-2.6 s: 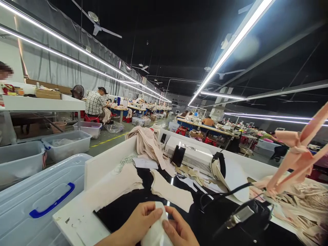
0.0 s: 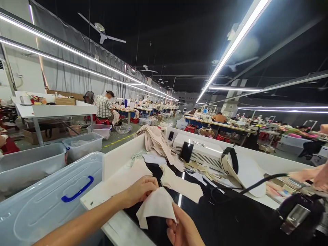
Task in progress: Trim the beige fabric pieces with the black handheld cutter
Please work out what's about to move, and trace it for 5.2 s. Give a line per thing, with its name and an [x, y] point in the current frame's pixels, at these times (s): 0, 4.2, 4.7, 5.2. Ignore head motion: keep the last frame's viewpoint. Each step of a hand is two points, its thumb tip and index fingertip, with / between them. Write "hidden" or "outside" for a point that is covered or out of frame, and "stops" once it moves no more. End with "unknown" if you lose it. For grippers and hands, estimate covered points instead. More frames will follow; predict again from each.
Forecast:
black handheld cutter: [299, 217] hidden [265, 213] [256, 222]
beige fabric piece: [156, 206] [165, 219] [162, 219] [162, 218]
left hand: [158, 190]/[153, 190] outside/[178, 240] [172, 245]/[181, 238] outside

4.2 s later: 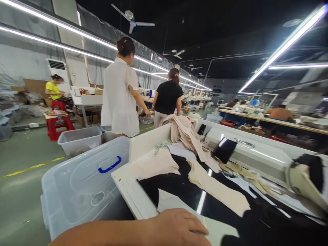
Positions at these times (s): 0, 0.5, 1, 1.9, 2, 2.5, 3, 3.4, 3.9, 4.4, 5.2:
left hand: outside/[208, 245] outside outside outside outside outside outside outside outside outside outside

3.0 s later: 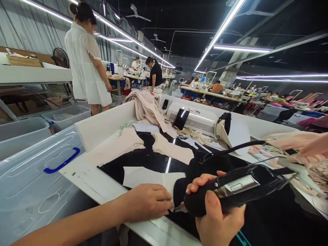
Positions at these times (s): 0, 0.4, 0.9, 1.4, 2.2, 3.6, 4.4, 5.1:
black handheld cutter: [233, 191] [233, 189] [233, 186] [229, 186] [228, 190] [245, 173] [247, 178] [248, 182]
beige fabric piece: [152, 180] [152, 180] [151, 179] [152, 179] [153, 179] [144, 184] stops
left hand: [172, 210]/[174, 208] [170, 209]/[171, 207] [169, 209]/[170, 207] [170, 208]/[172, 208] [169, 210]/[173, 209] [182, 202]/[186, 200] [181, 202]/[185, 200] [176, 200]/[179, 203]
right hand: [206, 185]/[220, 176] [206, 184]/[219, 175] [206, 181]/[221, 172] [204, 181]/[219, 173] [201, 185]/[216, 176] [222, 167]/[234, 163] [222, 170]/[230, 172] [223, 175]/[237, 171]

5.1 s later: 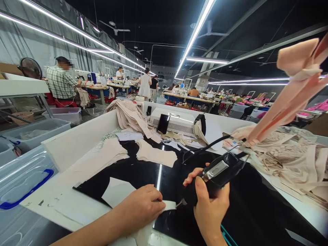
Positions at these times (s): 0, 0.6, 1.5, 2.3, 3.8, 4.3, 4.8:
black handheld cutter: [214, 176] [217, 178] [202, 170] [211, 174] [212, 179] [206, 181] [205, 186]
beige fabric piece: [129, 197] [130, 198] [130, 197] [130, 197] [131, 197] [135, 189] [135, 188]
left hand: [161, 207]/[165, 210] [159, 205]/[160, 212] [160, 205]/[163, 211] [159, 205]/[162, 211] [145, 206]/[159, 205] [146, 196]/[156, 196] [147, 198]/[156, 198]
right hand: [195, 174]/[206, 168] [196, 175]/[209, 169] [186, 167]/[196, 162] [194, 171]/[204, 165] [192, 174]/[204, 169] [185, 176]/[199, 171] [184, 181]/[199, 174]

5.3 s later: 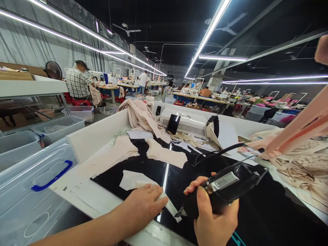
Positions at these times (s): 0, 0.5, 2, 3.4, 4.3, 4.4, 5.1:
black handheld cutter: [220, 189] [221, 189] [204, 164] [206, 172] [203, 162] [207, 161] [217, 184]
beige fabric piece: [146, 185] [147, 185] [148, 186] [150, 191] [153, 191] [152, 188] [149, 194]
left hand: [160, 208]/[166, 202] [167, 230]/[170, 205] [167, 243]/[173, 206] [162, 243]/[170, 214] [147, 204]/[158, 201] [139, 199]/[155, 198] [156, 207]/[154, 206]
right hand: [198, 182]/[213, 176] [196, 183]/[212, 177] [186, 161]/[196, 160] [186, 169]/[200, 164] [186, 160]/[197, 158] [189, 158]/[200, 157] [196, 180]/[209, 173]

